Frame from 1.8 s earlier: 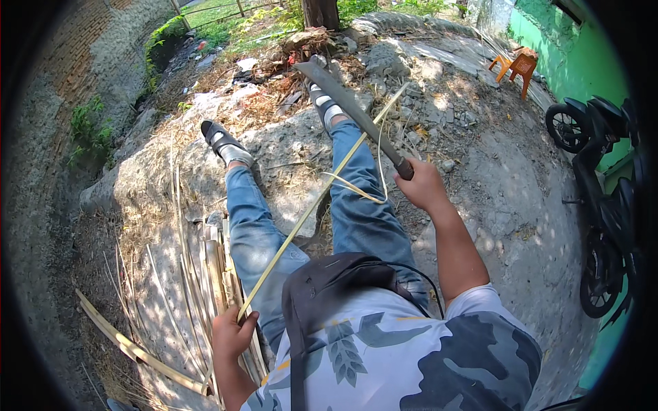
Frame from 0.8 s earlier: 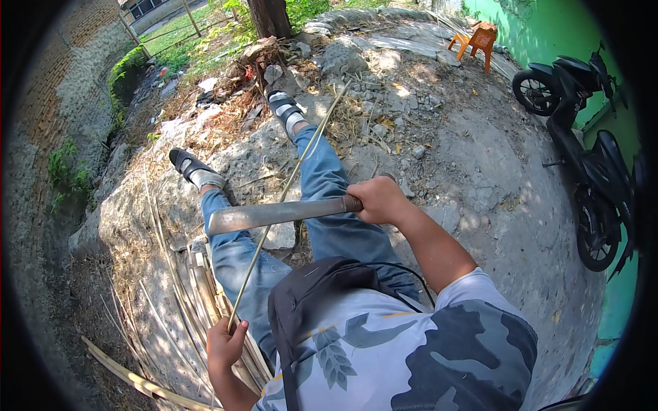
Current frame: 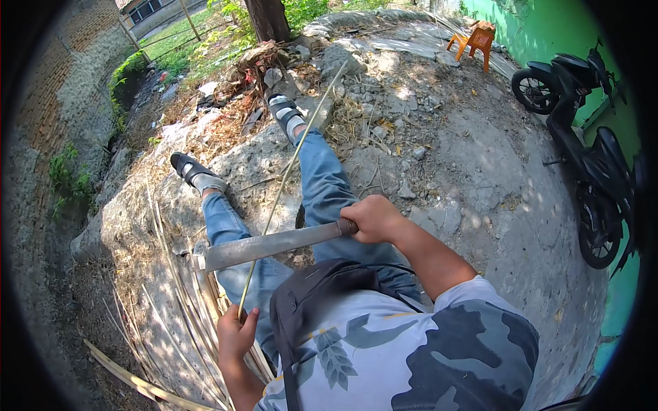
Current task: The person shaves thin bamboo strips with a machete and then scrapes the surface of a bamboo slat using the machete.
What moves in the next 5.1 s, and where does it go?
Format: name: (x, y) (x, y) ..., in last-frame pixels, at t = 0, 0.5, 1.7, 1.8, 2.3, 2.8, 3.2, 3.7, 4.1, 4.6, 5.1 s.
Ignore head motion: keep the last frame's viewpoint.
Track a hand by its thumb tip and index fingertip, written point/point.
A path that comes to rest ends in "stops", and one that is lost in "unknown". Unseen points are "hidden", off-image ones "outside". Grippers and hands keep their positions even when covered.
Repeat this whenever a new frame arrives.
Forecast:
machete with a dark handle: (283, 241) (277, 166) (259, 232) (257, 250) (260, 248) (265, 219) (263, 234) (261, 273) (277, 199) (268, 248) (273, 181)
long thin pale bamboo strip: (281, 192) (267, 184) (273, 186) (276, 183) (274, 184) (273, 189) (276, 176) (282, 167) (283, 187) (275, 167) (274, 167)
left hand: (257, 310)/(244, 323) (265, 320)/(252, 330) (264, 313)/(251, 325) (266, 311)/(253, 324) (263, 314)/(251, 327) (258, 321)/(246, 335) (253, 313)/(244, 326) (252, 305)/(250, 318) (246, 319)/(242, 332) stops
right hand: (353, 228)/(351, 218) (339, 209)/(343, 200) (330, 227)/(330, 219) (327, 239)/(324, 231) (328, 239)/(326, 230) (335, 219)/(337, 211) (334, 221)/(331, 212) (327, 241)/(326, 233) (346, 210)/(348, 203) (336, 228)/(334, 221) (339, 218)/(344, 208)

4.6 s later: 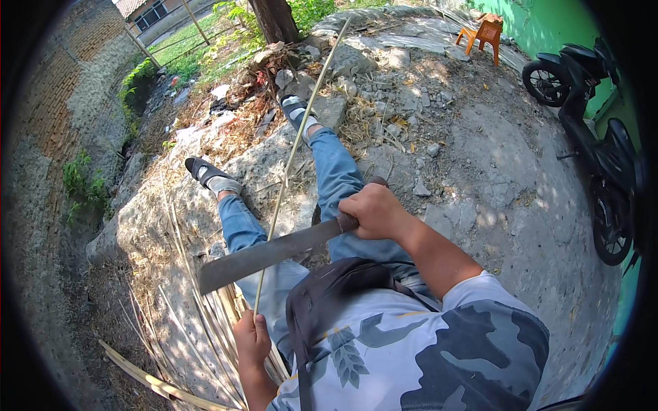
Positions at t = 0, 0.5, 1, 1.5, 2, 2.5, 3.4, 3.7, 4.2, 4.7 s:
machete with a dark handle: (284, 248) (287, 182) (288, 180) (286, 264) (288, 204) (293, 233) (299, 212) (292, 243) (295, 243) (296, 225)
right hand: (351, 227)/(349, 220) (353, 217)/(359, 207) (354, 225)/(361, 216) (355, 240)/(353, 231) (358, 237)/(361, 227) (363, 224)/(365, 215) (367, 237)/(369, 227) (363, 241)/(363, 231) (364, 244)/(364, 234) (361, 240)/(361, 229)

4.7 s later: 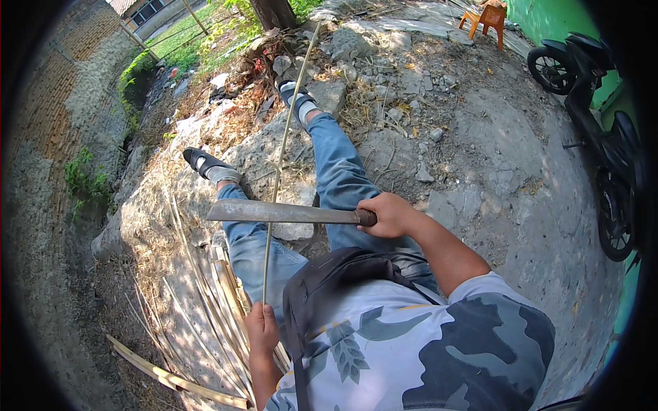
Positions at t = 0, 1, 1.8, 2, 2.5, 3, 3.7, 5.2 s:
machete with a dark handle: (293, 214) (293, 241) (310, 184) (295, 219) (296, 188) (301, 171) (294, 178) (285, 215)
long thin pale bamboo strip: (280, 164) (293, 168) (283, 184) (305, 177) (276, 173) (290, 183) (293, 181) (288, 171)
left hand: (267, 304)/(269, 315) (266, 306)/(266, 318) (250, 314)/(249, 324) (272, 304)/(270, 312) (263, 307)/(260, 318) (280, 313)/(267, 320) (284, 313)/(273, 317) (286, 308)/(276, 313)
right hand: (360, 229)/(360, 217) (365, 229)/(364, 220) (385, 194)/(384, 185) (370, 219)/(369, 211) (371, 209)/(372, 199) (368, 202)/(371, 191) (360, 213)/(368, 203) (355, 230)/(358, 218)

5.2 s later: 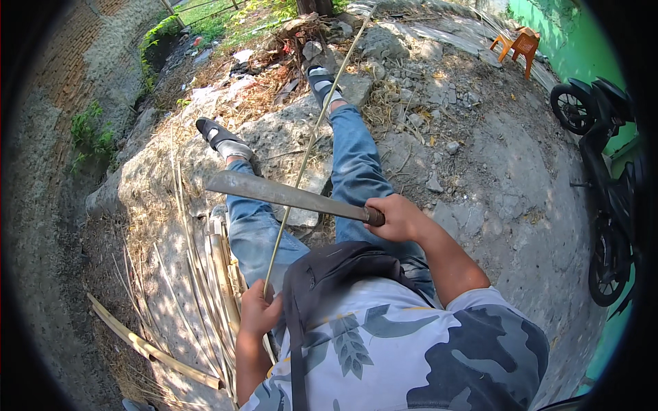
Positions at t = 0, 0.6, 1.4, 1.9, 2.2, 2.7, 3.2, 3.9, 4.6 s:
machete with a dark handle: (298, 198) (297, 195) (281, 232) (275, 227) (284, 202) (281, 248) (280, 240) (273, 246) (290, 259)
long thin pale bamboo strip: (307, 154) (304, 151) (318, 153) (312, 148) (307, 154) (324, 152) (315, 151) (294, 146) (341, 167)
left hand: (282, 293)/(270, 297) (280, 291)/(266, 298) (279, 290)/(270, 289) (279, 286)/(267, 290) (275, 294)/(262, 298) (280, 290)/(269, 290) (280, 287)/(269, 287) (281, 286)/(268, 290) (280, 281)/(274, 278)
right hand: (366, 225)/(371, 214) (368, 225)/(371, 214) (357, 227)/(355, 217) (351, 224)/(352, 217) (361, 206)/(363, 197) (356, 225)/(348, 216) (355, 228)/(354, 221) (351, 235)/(347, 227) (364, 229)/(356, 221)

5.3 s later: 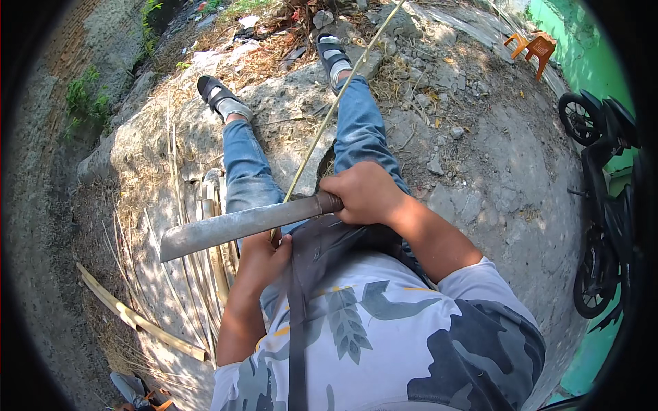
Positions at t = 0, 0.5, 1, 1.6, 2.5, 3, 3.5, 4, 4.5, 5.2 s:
machete with a dark handle: (259, 219) (258, 211) (265, 213) (275, 191) (385, 81) (331, 156) (494, 112) (344, 109) (344, 59) (359, 58)
long thin pale bamboo strip: (327, 121) (302, 124) (314, 125) (324, 131) (308, 169) (306, 181) (260, 168) (255, 119) (297, 145) (293, 134)
left hand: (287, 239)/(273, 241) (280, 241)/(265, 247) (276, 247)/(260, 254) (262, 261)/(246, 267) (234, 289)/(221, 294) (238, 272)/(226, 281) (214, 291)/(208, 301) (235, 229)/(228, 241) (240, 272)/(232, 279) (243, 268)/(235, 277)
right hand: (342, 201)/(340, 191) (338, 193)/(335, 182) (341, 192)/(341, 182) (357, 181)/(357, 172) (422, 146)/(427, 140) (400, 179)/(404, 170) (461, 134)/(462, 139) (404, 168)/(410, 158) (382, 144)/(390, 135) (388, 140)/(392, 132)

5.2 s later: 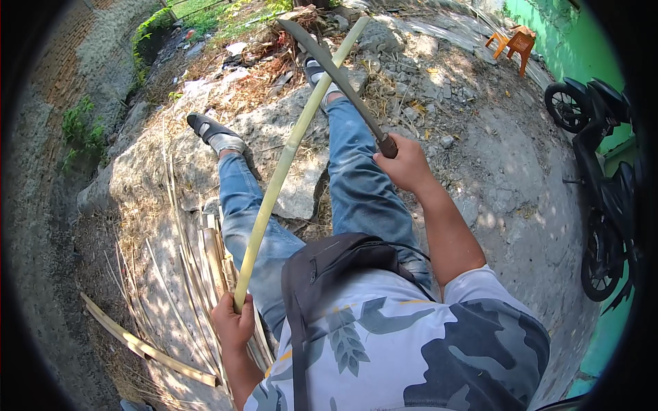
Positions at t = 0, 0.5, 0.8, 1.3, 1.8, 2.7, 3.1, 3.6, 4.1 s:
machete with a dark handle: (341, 82) (306, 140) (370, 119) (396, 139) (415, 220) (409, 222) (417, 192) (426, 144) (432, 85)
long thin pale bamboo strip: (286, 162) (283, 164) (222, 202) hidden hidden hidden hidden hidden hidden
left hand: (248, 294)/(241, 303) (249, 297)/(249, 305) (226, 313)/(225, 317) (236, 331)/(230, 331) (273, 329)/(275, 332) (264, 321)/(261, 323) (273, 313)/(271, 315) (266, 323)/(252, 331) (275, 317)/(267, 320)
right hand: (377, 159)/(381, 151) (374, 178)/(379, 168) (401, 182)/(410, 177) (403, 189)/(410, 189) (420, 256)/(423, 255) (410, 255)/(414, 255) (420, 254)/(425, 254) (431, 246)/(438, 246) (433, 142)/(437, 145)

